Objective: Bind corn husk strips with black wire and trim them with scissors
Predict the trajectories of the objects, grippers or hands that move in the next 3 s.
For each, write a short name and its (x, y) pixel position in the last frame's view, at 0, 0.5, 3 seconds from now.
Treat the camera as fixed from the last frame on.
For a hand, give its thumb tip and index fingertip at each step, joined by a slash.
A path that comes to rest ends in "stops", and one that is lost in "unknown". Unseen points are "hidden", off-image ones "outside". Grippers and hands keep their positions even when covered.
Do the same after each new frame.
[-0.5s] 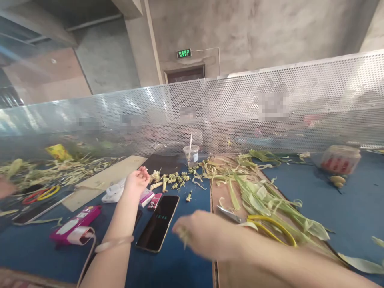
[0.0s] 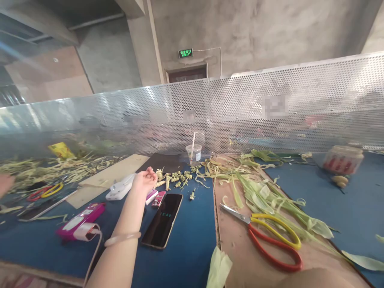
bundle of pale green corn husk strips: (197, 226) (204, 217) hidden
left hand: (149, 169)/(149, 168) (144, 167)/(149, 166) (123, 174)/(125, 170)

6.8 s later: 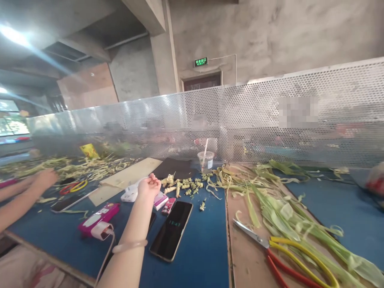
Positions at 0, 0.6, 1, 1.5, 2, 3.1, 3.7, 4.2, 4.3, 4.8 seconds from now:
bundle of pale green corn husk strips: hidden (246, 184) (217, 208) (210, 204) (209, 205) (216, 205) (209, 209) (194, 192) (195, 189) (194, 193)

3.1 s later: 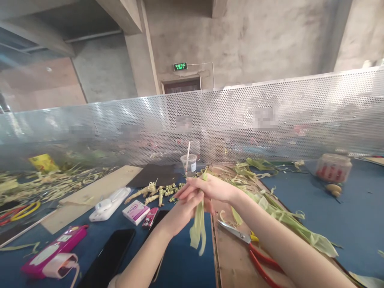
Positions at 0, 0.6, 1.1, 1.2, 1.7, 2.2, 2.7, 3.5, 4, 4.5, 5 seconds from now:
bundle of pale green corn husk strips: (200, 210) (193, 215) (177, 199) (178, 195) (177, 200) (170, 199) (169, 200) (171, 200) (176, 204) stops
left hand: (204, 193)/(210, 201) (199, 192)/(199, 205) (178, 176)/(181, 186) (180, 177)/(182, 187) (179, 177)/(181, 186) (163, 174)/(167, 182) (162, 174)/(167, 181) (167, 174)/(170, 180) (171, 175)/(175, 181) stops
right hand: (188, 180)/(181, 201) (185, 180)/(172, 185) (172, 224)/(175, 213) (170, 224)/(170, 215) (176, 237)/(167, 232) (185, 227)/(167, 222) (185, 229)/(167, 222) (178, 235)/(166, 231) (175, 225)/(166, 232) (175, 226)/(166, 234) (176, 232)/(166, 237)

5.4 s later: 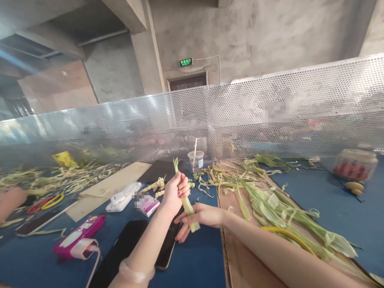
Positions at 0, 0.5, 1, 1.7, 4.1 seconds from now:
bundle of pale green corn husk strips: (185, 199) (190, 197) (198, 204) (199, 205) (189, 193)
scissors with red and yellow handles: (272, 243) (272, 243) (272, 243) (272, 243) (273, 219)
left hand: (182, 171)/(183, 179) (196, 177)/(195, 191) (205, 186)/(206, 203) (205, 184)/(209, 197) (196, 185)/(203, 186)
right hand: (186, 223)/(177, 226) (203, 192)/(202, 185) (200, 173)/(203, 179) (205, 169)/(209, 176) (274, 221)/(275, 205)

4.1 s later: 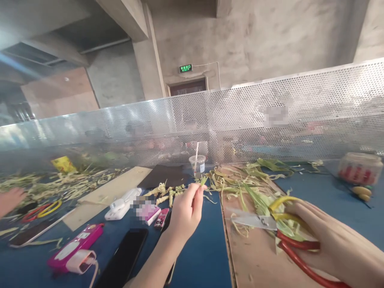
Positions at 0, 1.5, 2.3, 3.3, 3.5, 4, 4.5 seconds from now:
bundle of pale green corn husk strips: (193, 200) (215, 209) (194, 223) stops
scissors with red and yellow handles: (283, 229) (245, 229) (250, 212) stops
left hand: (201, 192)/(207, 192) (221, 208)/(225, 217) (211, 209)/(201, 220) stops
right hand: (283, 230)/(283, 213) (239, 240)/(239, 221) (252, 217)/(255, 206) (254, 218)/(253, 206) (252, 217)/(253, 206) (252, 218)/(254, 208) (254, 219)/(254, 209)

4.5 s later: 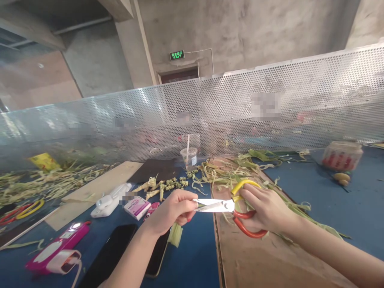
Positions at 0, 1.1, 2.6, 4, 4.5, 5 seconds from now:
left hand: (197, 207)/(186, 218) (194, 209)/(185, 218) (195, 215)/(189, 222) (190, 189)/(181, 203) (193, 192)/(184, 207) (193, 197)/(184, 209)

